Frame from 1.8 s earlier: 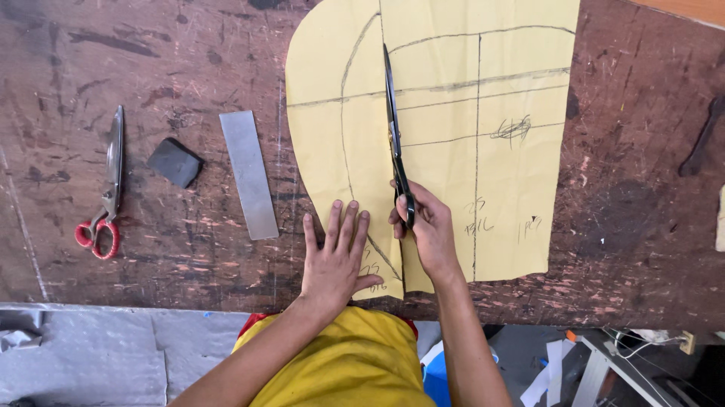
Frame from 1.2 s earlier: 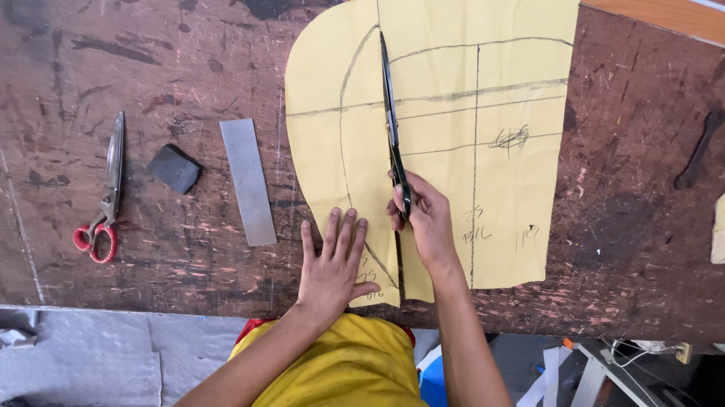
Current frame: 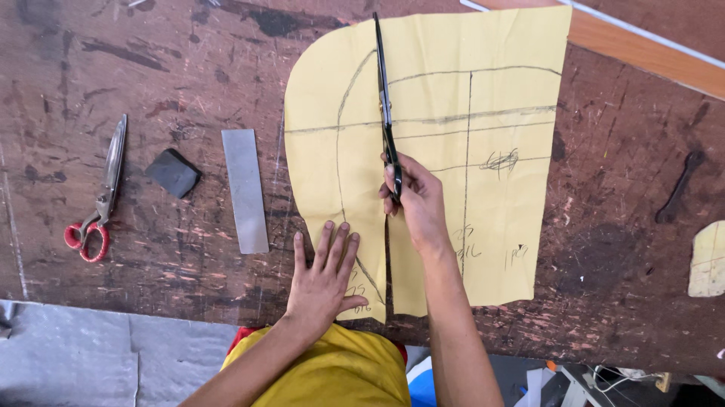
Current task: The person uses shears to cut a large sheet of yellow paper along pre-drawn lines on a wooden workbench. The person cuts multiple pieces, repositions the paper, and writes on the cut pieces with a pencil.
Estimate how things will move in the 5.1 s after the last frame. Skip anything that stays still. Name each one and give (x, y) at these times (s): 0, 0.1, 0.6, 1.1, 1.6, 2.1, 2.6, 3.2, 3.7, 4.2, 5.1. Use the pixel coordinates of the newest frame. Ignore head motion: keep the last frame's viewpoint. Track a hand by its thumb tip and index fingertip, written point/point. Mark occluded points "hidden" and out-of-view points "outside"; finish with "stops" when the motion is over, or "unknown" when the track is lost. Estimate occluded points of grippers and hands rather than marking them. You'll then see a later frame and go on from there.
black shears: (386, 115) (389, 119) (466, 227) (541, 310) (583, 314) (630, 299) (616, 309) (559, 317) (554, 314) (558, 313) (567, 307)
large yellow paper sheet with drawn lines: (459, 175) (459, 175) (459, 175) (459, 175) (441, 155) (423, 186) (407, 210) (388, 213) (385, 223) (383, 226) (386, 233)
curved yellow paper pattern piece: (336, 167) (336, 167) (336, 167) (386, 172) (341, 294) stops
left hand: (365, 304)/(353, 236) (366, 303)/(353, 236) (388, 265)/(372, 209) (409, 273)/(401, 218) (510, 251)/(508, 209) (505, 289)/(502, 232) (519, 271)/(522, 236) (550, 253)/(542, 217) (553, 257)/(542, 219) stops
right hand: (388, 170)/(382, 158) (389, 171)/(381, 161) (467, 274)/(454, 261) (531, 356)/(514, 334) (572, 354)/(555, 333) (625, 345)/(604, 322) (628, 363)/(602, 335) (581, 372)/(550, 346) (571, 367)/(547, 342) (574, 364)/(553, 341) (585, 356)/(571, 336)

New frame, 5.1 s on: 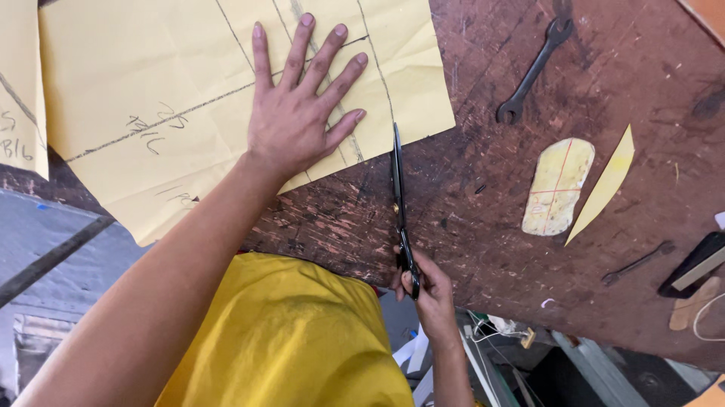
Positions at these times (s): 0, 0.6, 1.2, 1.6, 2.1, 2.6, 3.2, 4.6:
black shears: (400, 210) (407, 200) (408, 187) (409, 174) (410, 165) (407, 146) (404, 134) (396, 89)
large yellow paper sheet with drawn lines: (221, 98) (209, 105) (198, 108) (191, 107) (189, 110) (189, 108) (186, 107) (175, 91)
left hand: (364, 112)/(364, 55) (362, 120)/(360, 62) (358, 121)/(350, 54) (357, 125)/(344, 54) (362, 127)/(339, 49) (363, 128)/(337, 49) (332, 74)/(320, 3) (326, 78)/outside
right hand: (401, 270)/(398, 248) (414, 262)/(411, 240) (419, 248)/(414, 227) (423, 240)/(418, 218) (422, 229)/(417, 207) (420, 216)/(414, 194) (419, 201)/(413, 181) (416, 159)/(412, 141)

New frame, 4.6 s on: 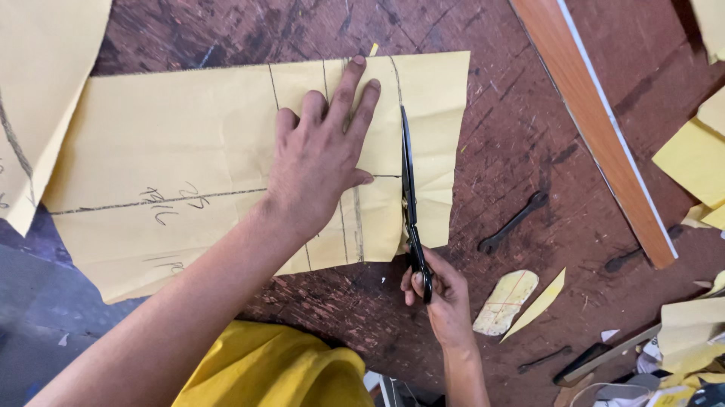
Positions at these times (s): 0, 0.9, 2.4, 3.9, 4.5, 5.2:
black shears: (410, 205) (419, 192) (498, 186) (421, 278) (434, 293) (459, 296)
large yellow paper sheet with drawn lines: (227, 193) (226, 192) (226, 192) (223, 200) (232, 191) (240, 187)
left hand: (358, 188)/(368, 85) (358, 190)/(366, 87) (368, 191)/(375, 96) (391, 193)/(423, 164) (369, 172)/(396, 119) (363, 146)/(388, 111)
right hand: (413, 278)/(409, 251) (428, 259)/(422, 234) (498, 258)/(488, 235) (393, 315)/(418, 301) (406, 296)/(437, 294) (420, 279)/(440, 281)

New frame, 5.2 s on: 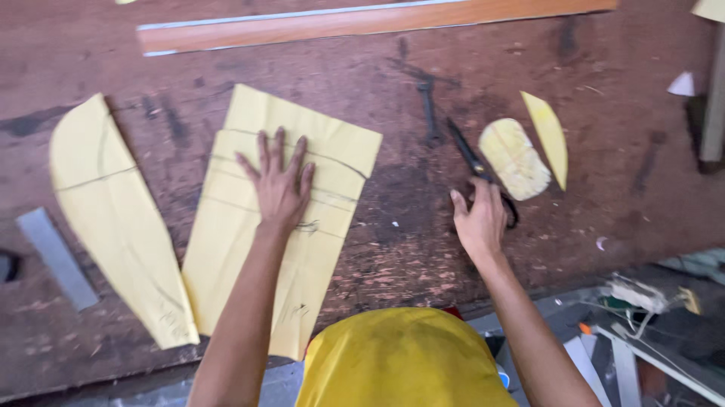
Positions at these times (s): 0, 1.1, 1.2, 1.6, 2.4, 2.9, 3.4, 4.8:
small pencil stub: hidden (297, 128) (291, 124) (296, 129) (310, 131) (293, 140) (298, 145) (389, 162)
left hand: (308, 163)/(300, 137) (284, 151)/(285, 121) (282, 147)/(280, 115) (282, 145)/(279, 113) (283, 150)/(287, 117) (282, 150)/(289, 121) (283, 151)/(287, 119) (277, 148)/(271, 118)
right hand: (453, 194)/(469, 181) (297, 130)/(295, 121) (291, 126)/(290, 118) (298, 132)/(297, 127) (311, 136)/(311, 130) (297, 143)/(294, 139) (299, 145)/(297, 140) (397, 165)/(390, 160)

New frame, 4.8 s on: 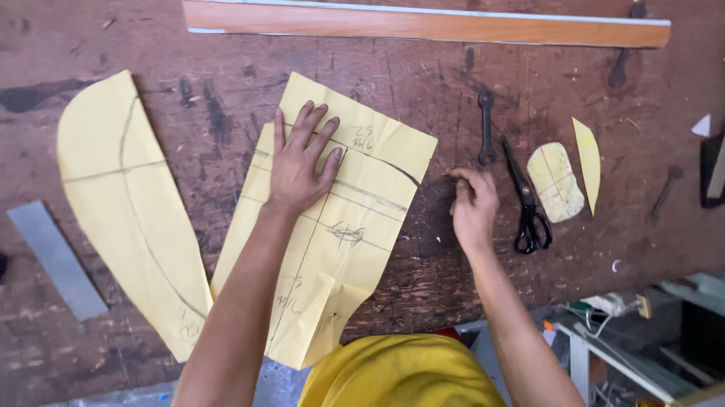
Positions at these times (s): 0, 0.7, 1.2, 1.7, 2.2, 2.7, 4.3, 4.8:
large yellow paper sheet with drawn lines: (312, 243) (356, 236) (390, 238) (402, 193) (402, 193) (382, 175) outside hidden
yellow paper strip with a concave edge: (362, 127) (369, 93) (446, 136) (409, 150) (488, 145) outside hidden hidden
left hand: (338, 151)/(336, 119) (395, 240)/(337, 220) (410, 223)/(371, 203) (406, 197)/(364, 172) (508, 155)/(513, 131) (412, 188)/(358, 148) (379, 154)/(354, 129) (392, 167)/(365, 142)
right hand: (460, 179)/(453, 173) (418, 132)/(414, 112) (473, 169)/(470, 164) (425, 209)/(423, 196) (504, 156)/(500, 138) outside outside unknown

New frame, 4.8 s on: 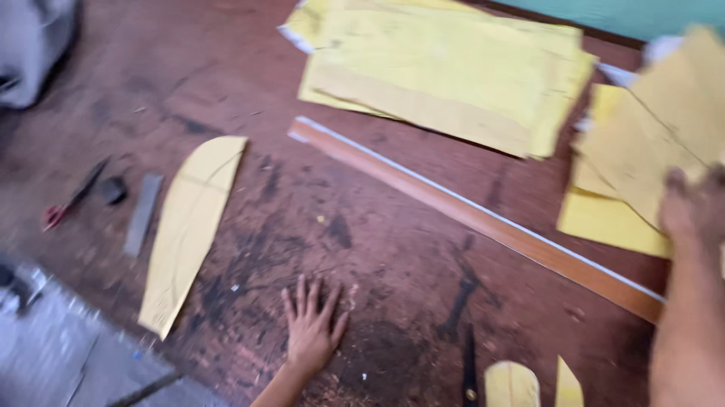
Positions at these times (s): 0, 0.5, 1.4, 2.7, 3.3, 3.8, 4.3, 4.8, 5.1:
curved yellow paper pattern piece: (190, 228) (173, 243) (263, 327) (290, 304) (295, 299) stops
small pencil stub: hidden hidden hidden (354, 354) (313, 311) (317, 306) (317, 309) (310, 329) (317, 327)
left hand: (345, 315)/(335, 282) (219, 254)/(197, 237) (289, 366)/(299, 340) (318, 357)/(297, 302) (305, 358)/(309, 288) stops

